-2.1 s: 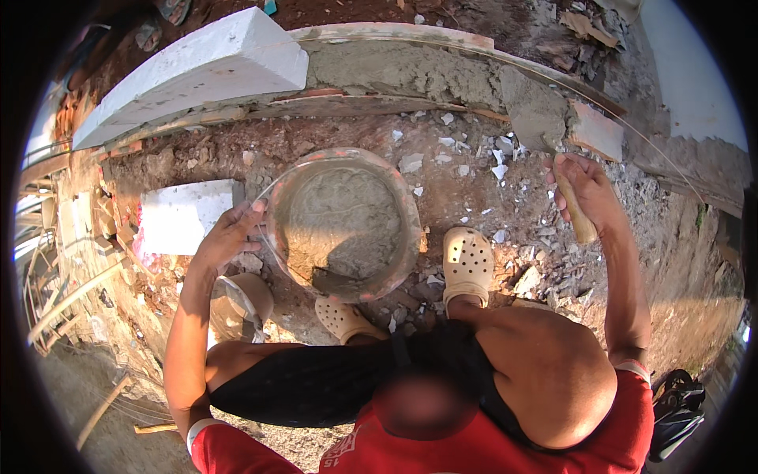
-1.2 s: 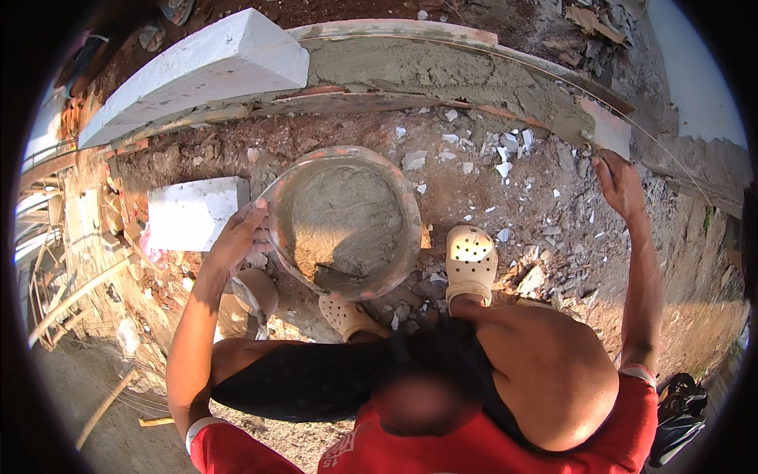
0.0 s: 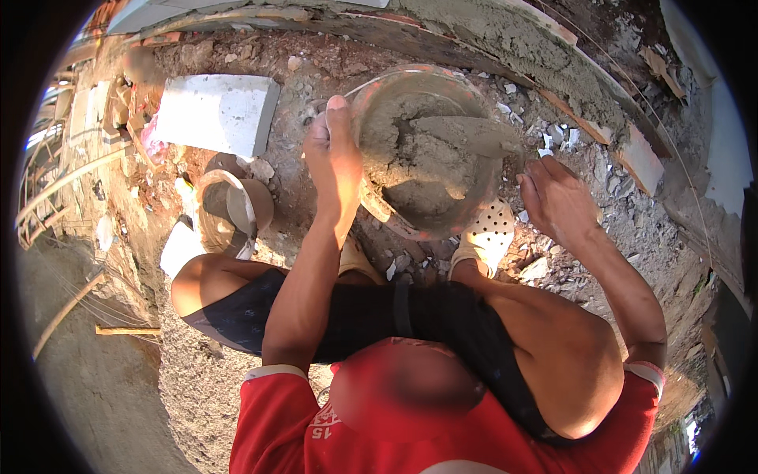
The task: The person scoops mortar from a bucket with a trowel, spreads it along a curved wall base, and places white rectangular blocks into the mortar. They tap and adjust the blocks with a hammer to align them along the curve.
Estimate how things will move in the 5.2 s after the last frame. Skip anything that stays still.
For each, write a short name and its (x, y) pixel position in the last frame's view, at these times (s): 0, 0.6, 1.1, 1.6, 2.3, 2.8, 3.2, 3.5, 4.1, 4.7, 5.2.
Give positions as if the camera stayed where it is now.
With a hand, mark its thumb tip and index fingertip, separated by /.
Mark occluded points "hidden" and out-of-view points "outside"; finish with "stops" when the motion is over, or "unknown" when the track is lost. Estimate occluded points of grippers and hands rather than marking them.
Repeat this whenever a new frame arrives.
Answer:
wooden-handled trowel: (488, 140) (434, 200) (635, 169) (661, 164) (648, 171) (656, 187) (638, 174) (510, 117) (444, 195) (629, 193) (679, 210)
orange bucket of coarse mortar: (424, 152) (417, 148) (410, 150) (405, 149) (406, 150) (404, 150) (416, 148) (418, 151) (422, 145) (410, 148) (406, 148)
left hand: (332, 102)/(352, 129) (317, 100)/(334, 103) (314, 102)/(328, 105) (304, 104)/(328, 107) (308, 105)/(326, 110) (305, 106)/(322, 111) (326, 98)/(346, 102) (328, 92)/(350, 122) (338, 89)/(356, 123) (320, 98)/(323, 99) (314, 94)/(324, 100)
right hand: (523, 183)/(530, 177) (470, 224)/(479, 238) (650, 212)/(644, 217) (662, 208)/(666, 206) (663, 206)/(658, 219) (665, 215)/(664, 231) (654, 225)/(657, 225) (541, 167)/(548, 152) (490, 226)/(495, 226) (644, 245)/(643, 236) (668, 253)/(674, 247)

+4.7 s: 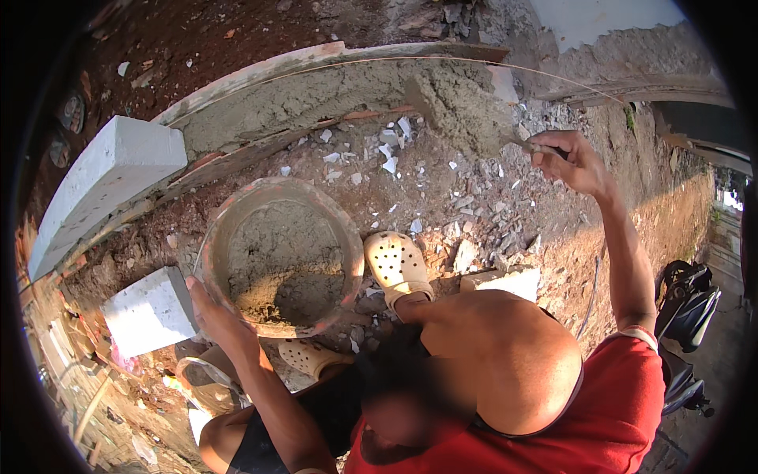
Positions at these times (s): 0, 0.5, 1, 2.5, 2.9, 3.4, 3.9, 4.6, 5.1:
wooden-handled trowel: (483, 128) (549, 89) (533, 118) (330, 240) (430, 182) (345, 211) (402, 157) (386, 181) (299, 123)
orange bucket of coarse mortar: (282, 258) (280, 260) (282, 260) (280, 256) (282, 261) (284, 260) (269, 273) (114, 344) (141, 340)
left hand: (193, 279)/(201, 270) (187, 279)/(202, 269) (193, 280)/(199, 276) (184, 278)/(201, 271) (188, 283)/(206, 277) (192, 280)/(211, 290) (187, 300)/(206, 318) (71, 362)/(79, 369) (113, 381)/(114, 373)
right hand: (534, 157)/(529, 150) (570, 133)/(572, 123) (553, 140)/(547, 149) (374, 236)/(365, 220) (467, 198)/(459, 176) (383, 207)/(413, 207) (438, 167)/(459, 180) (424, 203)/(445, 201) (336, 163)/(313, 114)

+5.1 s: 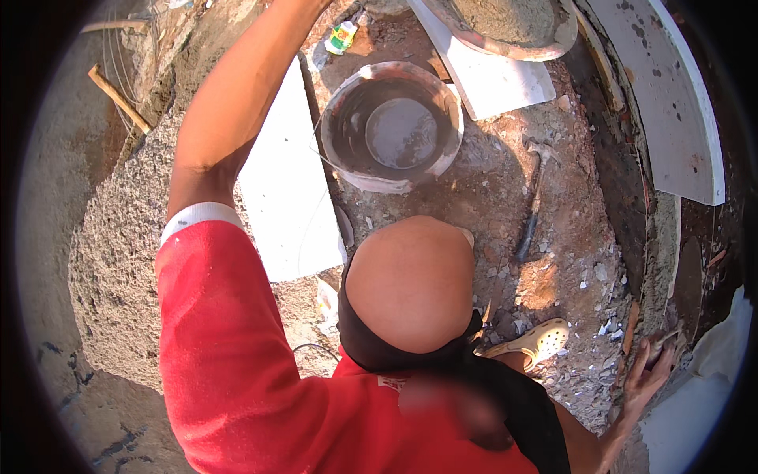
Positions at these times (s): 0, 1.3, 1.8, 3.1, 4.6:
wooden-handled trowel: (667, 328) (564, 178) (486, 192) (569, 179) (632, 198)
pale bucket of thin grey adhesive: (391, 127) (419, 137) (439, 150) (408, 142) (389, 129)
left hand: outside (333, 112)/(355, 119) (380, 108)/(390, 137) (329, 106)/(338, 111) (328, 99)/(326, 97)
right hand: (647, 348)/(667, 334) (596, 230)/(603, 212) (523, 200)/(537, 198) (558, 237)/(553, 230) (587, 166)/(593, 178)

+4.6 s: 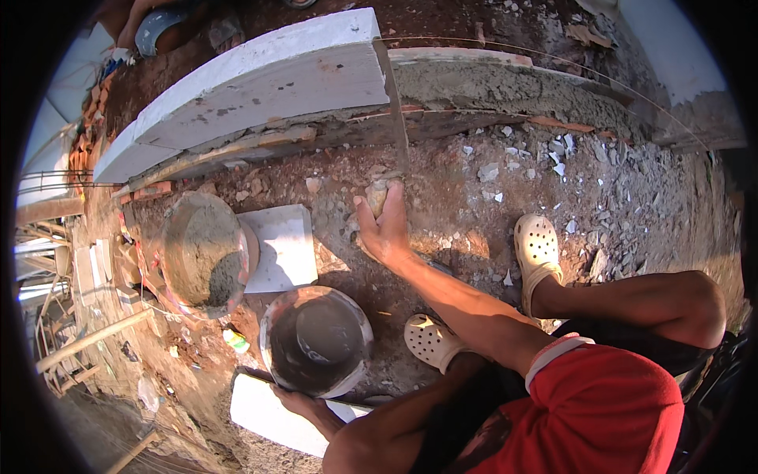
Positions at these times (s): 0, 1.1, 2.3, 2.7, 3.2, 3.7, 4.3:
wooden-handled trowel: (399, 136) (389, 139) (409, 122) (425, 103) (422, 90) (406, 77) (416, 121)
pale bucket of thin grey adhesive: (315, 340) (315, 341) (333, 322) (344, 318) stops
left hand: (274, 381)/(275, 375) (276, 383)/(275, 380) (271, 362)/(275, 354) (279, 353)/(286, 344) stops
right hand: (358, 199)/(375, 185) (355, 211)/(368, 196) (386, 189)/(386, 173) (398, 180)/(403, 153) (400, 155)/(403, 135) (400, 123)/(403, 115) (392, 185)/(393, 178)

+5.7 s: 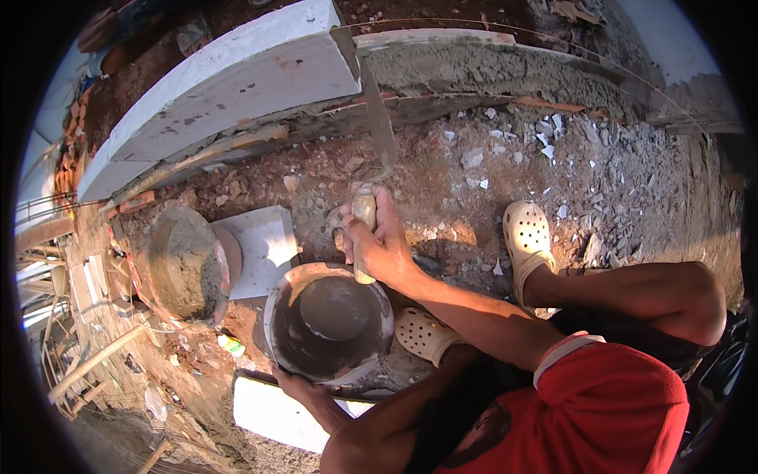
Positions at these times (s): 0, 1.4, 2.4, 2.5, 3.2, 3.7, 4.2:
wooden-handled trowel: (381, 136) (364, 222) (312, 244) (312, 245) (302, 311) (336, 318) (282, 403)
long white rectangular block: (288, 417) (312, 424) (313, 408) (318, 396) (317, 428) (330, 420) (314, 464)
left hand: (272, 363)/(277, 353) (327, 428)/(321, 448) (264, 385)/(245, 395) (240, 373)/(225, 382) (424, 421)/(392, 433) (400, 402)/(400, 419) (364, 439)/(370, 456)
right hand: (347, 221)/(356, 194) (367, 239)/(367, 223) (342, 253)/(334, 247) (347, 252)/(335, 248) (309, 298)/(308, 288) (325, 301)/(331, 275) (301, 385)/(290, 379)

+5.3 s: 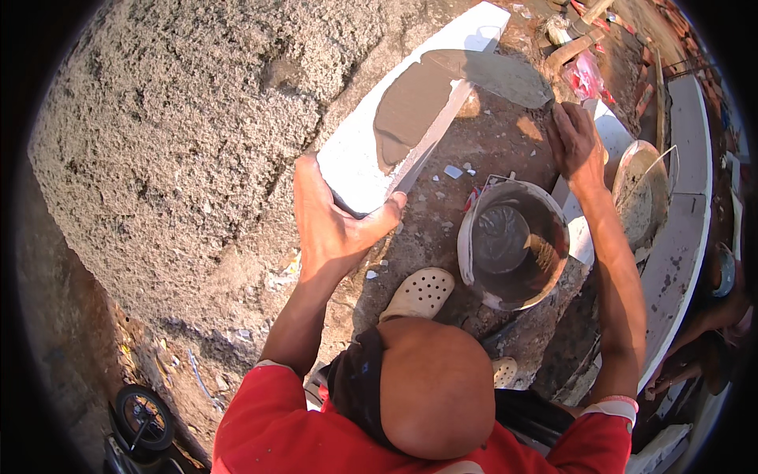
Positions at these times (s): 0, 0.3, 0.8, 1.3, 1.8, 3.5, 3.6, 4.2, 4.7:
wooden-handled trowel: (512, 81) (531, 111) (509, 149) (492, 119) (492, 101) (546, 244) (553, 196) (533, 66) (538, 55)
long white rectangular block: (409, 116) (411, 112) (411, 110) (414, 107) (412, 106) (417, 117) (420, 109) (418, 96) (422, 94)
left hand: (397, 195)/(341, 166) (394, 195)/(342, 161) (399, 196)/(350, 157) (403, 196)/(351, 157) (397, 196)/(345, 159) (395, 202)/(321, 157) (395, 205)/(331, 160) (388, 198)/(325, 142) (398, 195)/(320, 141)
right hand: (553, 123)/(556, 104) (558, 173)/(567, 150) (552, 211)/(559, 181) (547, 172)/(552, 142) (543, 140)/(546, 118) (568, 275)/(568, 296) (574, 246)/(569, 253) (556, 122)/(560, 104) (573, 111)/(574, 93)

